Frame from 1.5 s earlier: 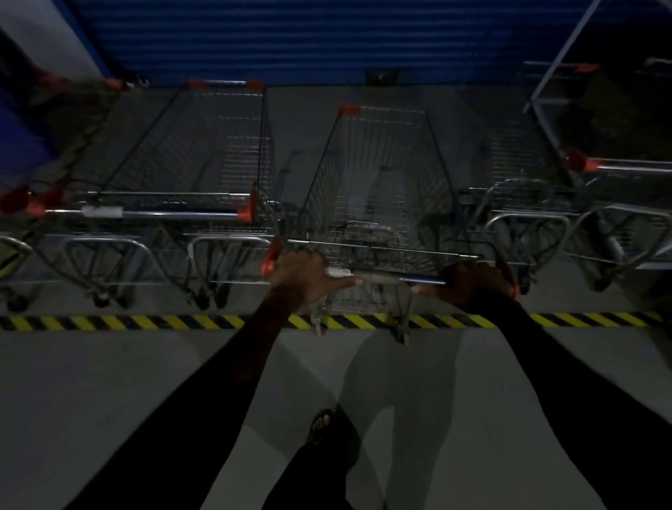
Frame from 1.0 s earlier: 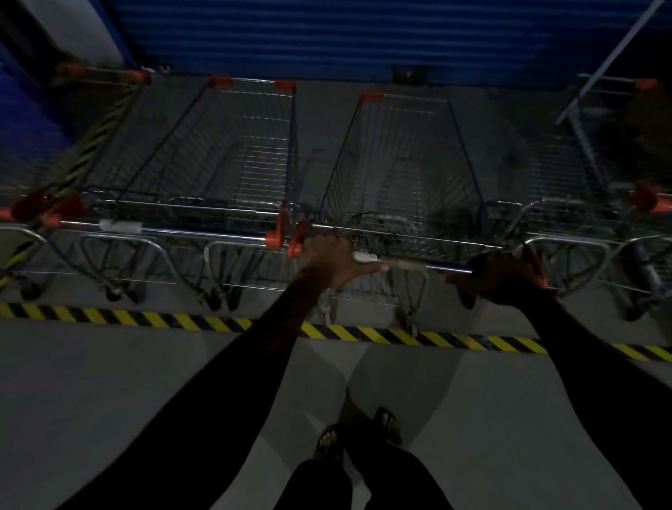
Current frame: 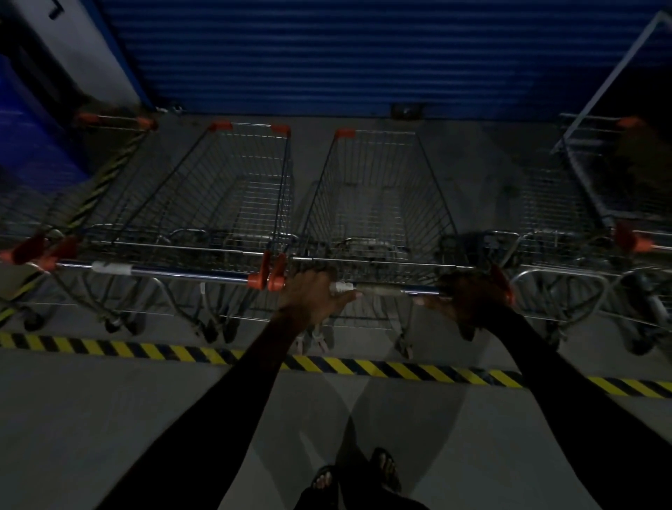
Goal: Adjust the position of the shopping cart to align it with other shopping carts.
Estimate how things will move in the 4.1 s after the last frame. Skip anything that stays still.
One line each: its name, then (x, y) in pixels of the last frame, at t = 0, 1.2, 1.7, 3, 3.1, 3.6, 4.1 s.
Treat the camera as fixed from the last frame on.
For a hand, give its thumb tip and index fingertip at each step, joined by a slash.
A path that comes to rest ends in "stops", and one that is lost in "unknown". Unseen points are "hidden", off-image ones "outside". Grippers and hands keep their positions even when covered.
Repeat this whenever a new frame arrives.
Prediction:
wire shopping cart with white sticker on handle: (376, 223) (350, 223) stops
wire shopping cart with one red front corner: (590, 216) (590, 216) (590, 216) (589, 211) (579, 210) (577, 211) (576, 230)
left hand: (362, 291)/(332, 281) (510, 432)/(496, 411) outside outside outside outside outside
right hand: (417, 296)/(445, 302) (609, 475)/(597, 464) outside outside outside outside outside

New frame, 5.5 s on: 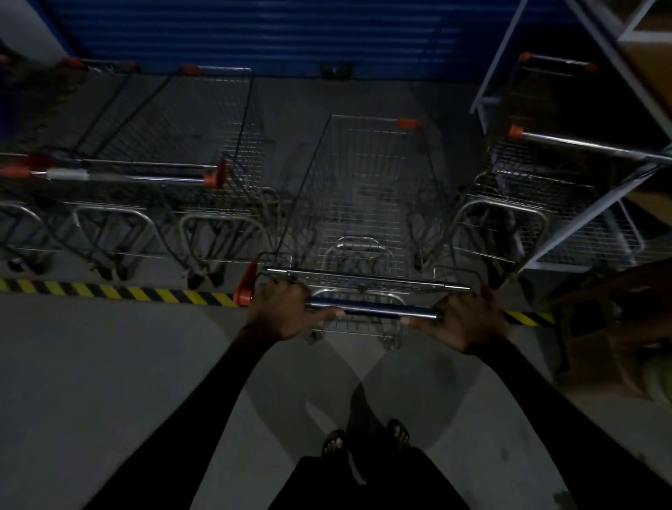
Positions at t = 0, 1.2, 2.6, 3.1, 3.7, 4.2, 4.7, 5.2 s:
wire shopping cart with one red front corner: (365, 223) (349, 121) (332, 115) (332, 115) (329, 110) (335, 109) (334, 116) (324, 115)
left hand: (341, 312)/(297, 308) (328, 188)/(293, 199) (321, 186)/(302, 186) (306, 182)/(293, 184) (302, 185)/(290, 184) (313, 186)/(299, 188) (299, 190)/(288, 189) (290, 185)/(282, 182)
right hand: (404, 320)/(444, 328) (374, 190)/(395, 202) (376, 185)/(392, 195) (359, 186)/(378, 190) (360, 183)/(381, 193) (373, 182)/(387, 189) (362, 188)/(381, 191) (352, 183)/(370, 193)

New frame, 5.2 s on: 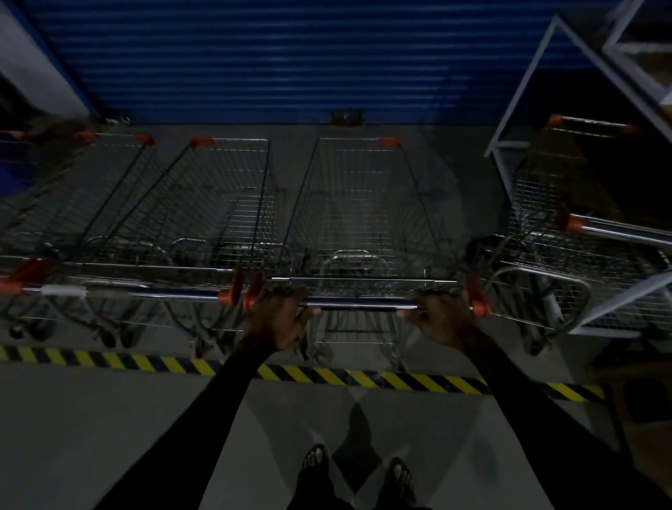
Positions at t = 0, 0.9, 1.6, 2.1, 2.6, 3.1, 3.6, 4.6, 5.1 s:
wire shopping cart with one red front corner: (359, 229) (355, 229) (363, 228) (361, 228) (360, 228) (361, 228) (362, 228) (333, 232) (333, 232)
left hand: (318, 306)/(306, 291) (314, 304)/(300, 287) (332, 307)/(322, 295) (326, 305)/(312, 297) (317, 303)/(306, 289) (325, 302)/(308, 300) (357, 315)/(347, 292) (528, 376)/(521, 350) outside/(659, 357)
right hand: (394, 309)/(409, 303) (386, 306)/(402, 298) (409, 305)/(421, 300) (403, 304)/(414, 299) (395, 306)/(408, 296) (407, 306)/(412, 293) (423, 306)/(429, 291) (583, 420)/(597, 402) outside

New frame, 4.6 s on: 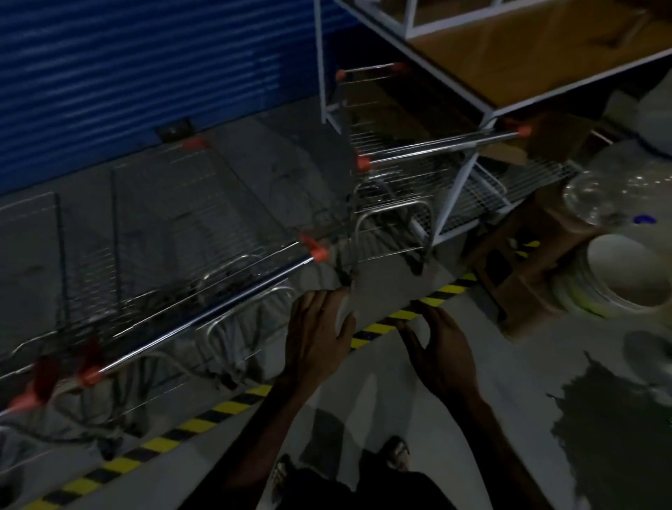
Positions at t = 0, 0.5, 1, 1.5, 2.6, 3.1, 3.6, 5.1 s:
wire shopping cart with two red front corners: (404, 147) (404, 147) (396, 150) (386, 147) (409, 209) (406, 235) (371, 193) (346, 186)
left hand: (350, 311)/(343, 292) (449, 256)/(437, 244) (436, 155)/(425, 149) (431, 154)/(393, 167) (528, 279)/(472, 295) (542, 330)/(478, 345) (455, 244)/(418, 261) (409, 222)/(367, 240)
right hand: (399, 323)/(410, 302) (491, 266)/(497, 255) (485, 160)/(492, 144) (472, 146)/(502, 150) (575, 258)/(557, 244) (585, 303)/(567, 282) (495, 225)/(505, 217) (452, 202)/(466, 202)

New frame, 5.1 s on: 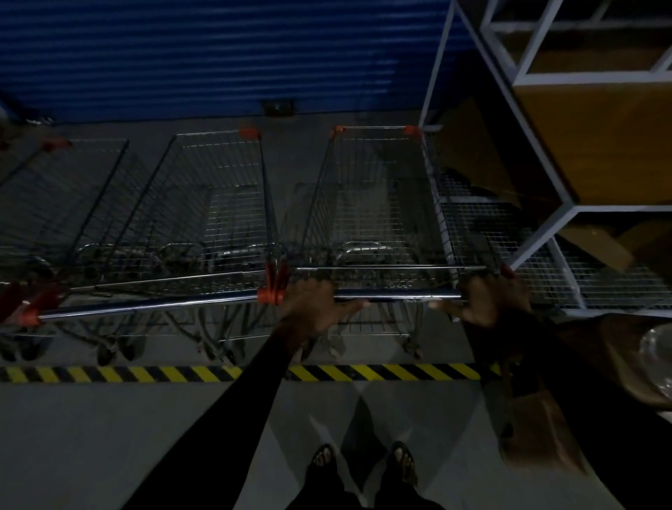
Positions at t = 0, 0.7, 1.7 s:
right hand: (432, 302)/(463, 305) (422, 304)/(465, 312) (422, 296)/(439, 298)

